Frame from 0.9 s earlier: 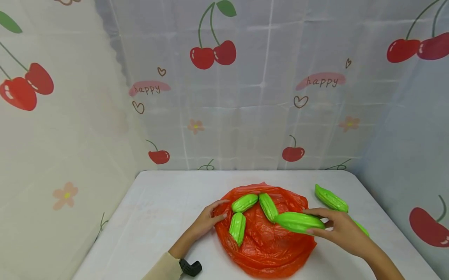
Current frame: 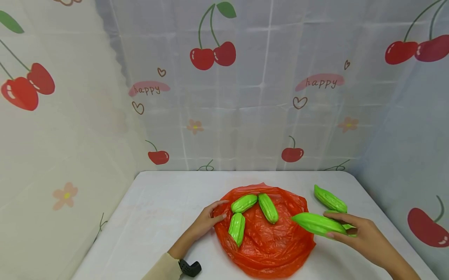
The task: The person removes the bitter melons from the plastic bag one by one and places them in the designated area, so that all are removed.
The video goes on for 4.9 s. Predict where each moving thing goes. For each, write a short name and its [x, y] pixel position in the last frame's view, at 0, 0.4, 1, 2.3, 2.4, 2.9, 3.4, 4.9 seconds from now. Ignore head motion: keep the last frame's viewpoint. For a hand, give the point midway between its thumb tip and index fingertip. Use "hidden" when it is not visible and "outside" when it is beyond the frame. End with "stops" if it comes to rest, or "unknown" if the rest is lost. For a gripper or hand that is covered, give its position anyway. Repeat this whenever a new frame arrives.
green bitter melon: [319, 225] [325, 227] [334, 229] [348, 235] [348, 236] [347, 241] [348, 243] [347, 248]
right hand: [326, 226] [333, 227] [343, 230] [355, 237] [355, 238] [354, 241] [355, 244] [354, 251]

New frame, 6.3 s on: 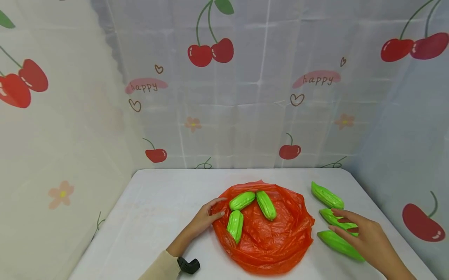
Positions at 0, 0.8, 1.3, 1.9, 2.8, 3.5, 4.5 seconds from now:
right hand: [332, 222] [301, 202] [286, 194] [275, 196] [270, 199] [267, 203] [267, 203]

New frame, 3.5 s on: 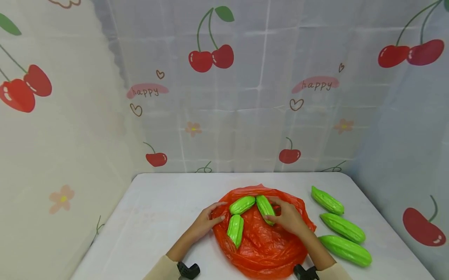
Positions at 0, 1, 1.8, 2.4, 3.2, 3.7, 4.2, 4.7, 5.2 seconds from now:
green bitter melon: [266, 209] [265, 209] [267, 206] [271, 202] [283, 198] [290, 197] [303, 195] [321, 193] [334, 192]
right hand: [267, 208] [267, 208] [271, 206] [275, 204] [287, 199] [295, 198] [308, 197] [326, 195] [339, 194]

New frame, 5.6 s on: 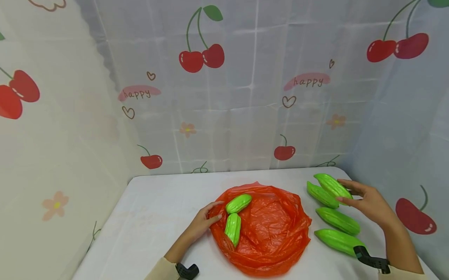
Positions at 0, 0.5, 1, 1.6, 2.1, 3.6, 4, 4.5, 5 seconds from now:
green bitter melon: [333, 188] [338, 189] [344, 193] [349, 197] [353, 201] [353, 209] stops
right hand: [339, 189] [344, 190] [349, 194] [355, 198] [360, 201] [358, 208] [359, 208] [363, 204] [354, 193]

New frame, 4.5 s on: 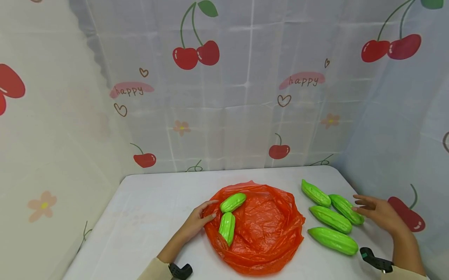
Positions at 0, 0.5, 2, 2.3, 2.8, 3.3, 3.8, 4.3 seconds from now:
right hand: [355, 202] [347, 192] [263, 205] [251, 211] [237, 215] [230, 220] [229, 225] [230, 229]

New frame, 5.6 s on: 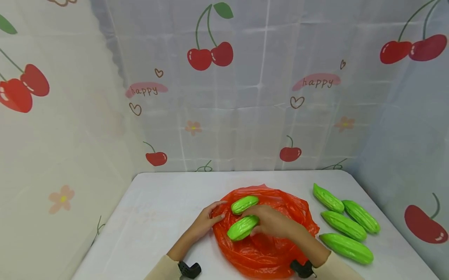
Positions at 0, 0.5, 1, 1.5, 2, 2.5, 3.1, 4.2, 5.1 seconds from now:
green bitter melon: [243, 228] [248, 225] [254, 223] [263, 225] [273, 231] [286, 237] [304, 245] [335, 264] [339, 270]
right hand: [247, 226] [253, 224] [260, 224] [270, 225] [279, 232] [291, 239] [310, 248] [341, 264] [343, 272]

